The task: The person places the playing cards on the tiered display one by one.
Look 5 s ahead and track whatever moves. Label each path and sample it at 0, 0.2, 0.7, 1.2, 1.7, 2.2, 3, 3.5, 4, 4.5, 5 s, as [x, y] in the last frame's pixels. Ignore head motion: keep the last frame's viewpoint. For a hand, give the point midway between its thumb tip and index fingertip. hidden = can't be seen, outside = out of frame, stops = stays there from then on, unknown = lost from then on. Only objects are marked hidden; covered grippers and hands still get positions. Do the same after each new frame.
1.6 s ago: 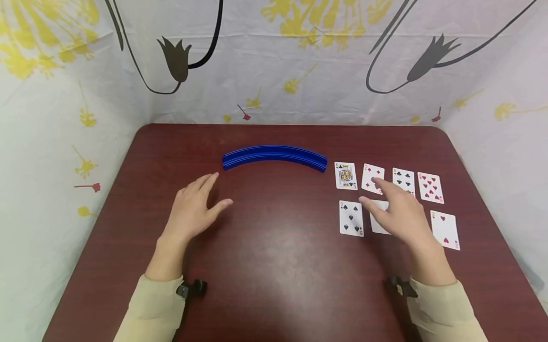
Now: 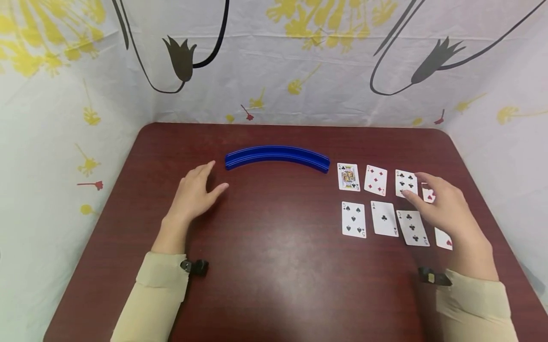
right hand: [416, 183] [421, 183] [432, 184] [439, 184] [442, 183] [441, 181] [442, 179] [440, 184] [441, 186] [439, 184] [444, 184]

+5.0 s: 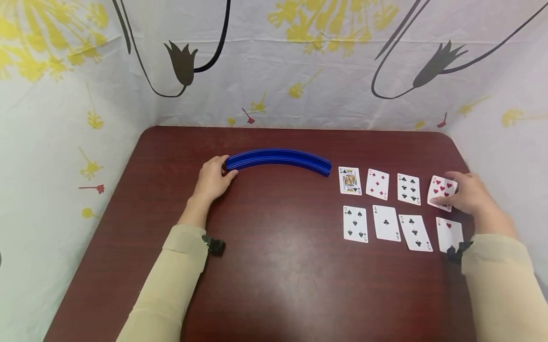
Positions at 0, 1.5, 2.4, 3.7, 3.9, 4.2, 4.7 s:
nine of hearts playing card: [442, 193] [449, 186] [440, 172] [413, 161] [408, 159] [403, 158] [396, 157]
right hand: [446, 188] [463, 179] [460, 164] [431, 154] [426, 152] [421, 151] [414, 150]

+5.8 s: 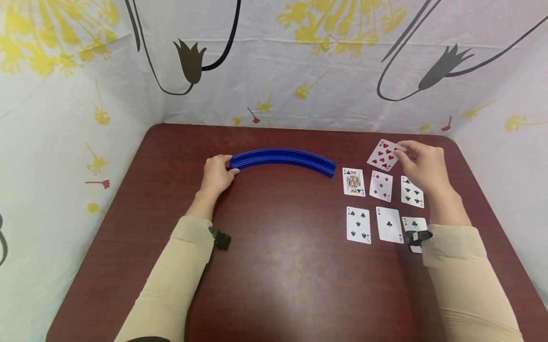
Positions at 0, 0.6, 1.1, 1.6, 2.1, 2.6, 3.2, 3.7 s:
nine of hearts playing card: [386, 155] [378, 154] [366, 152] [354, 150] [344, 147] [330, 146] [319, 144] [307, 145]
right hand: [401, 148] [393, 147] [381, 144] [370, 142] [359, 139] [345, 137] [333, 136] [321, 136]

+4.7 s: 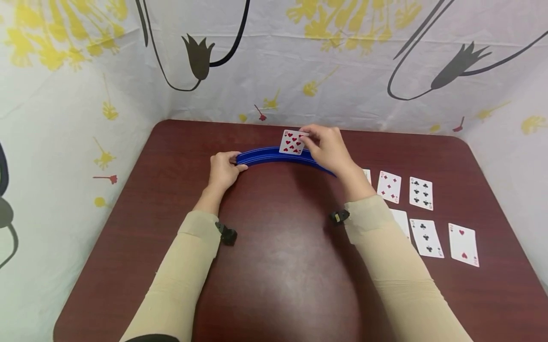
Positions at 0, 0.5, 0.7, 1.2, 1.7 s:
nine of hearts playing card: [293, 143] [283, 144] [278, 145] [274, 147] [268, 147]
right hand: [305, 135] [293, 137] [290, 138] [284, 140] [277, 140]

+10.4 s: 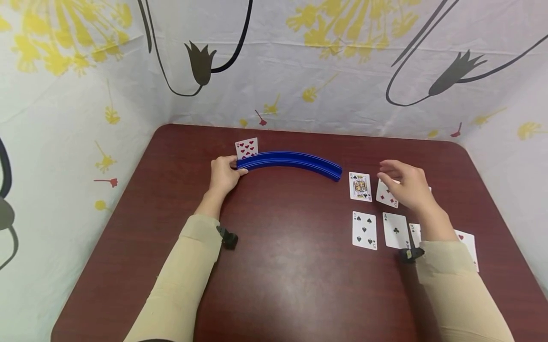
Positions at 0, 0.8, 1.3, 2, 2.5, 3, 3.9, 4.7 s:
right hand: [384, 169] [398, 175] [408, 181] [421, 189] [429, 195] [438, 202] [449, 214] [463, 234]

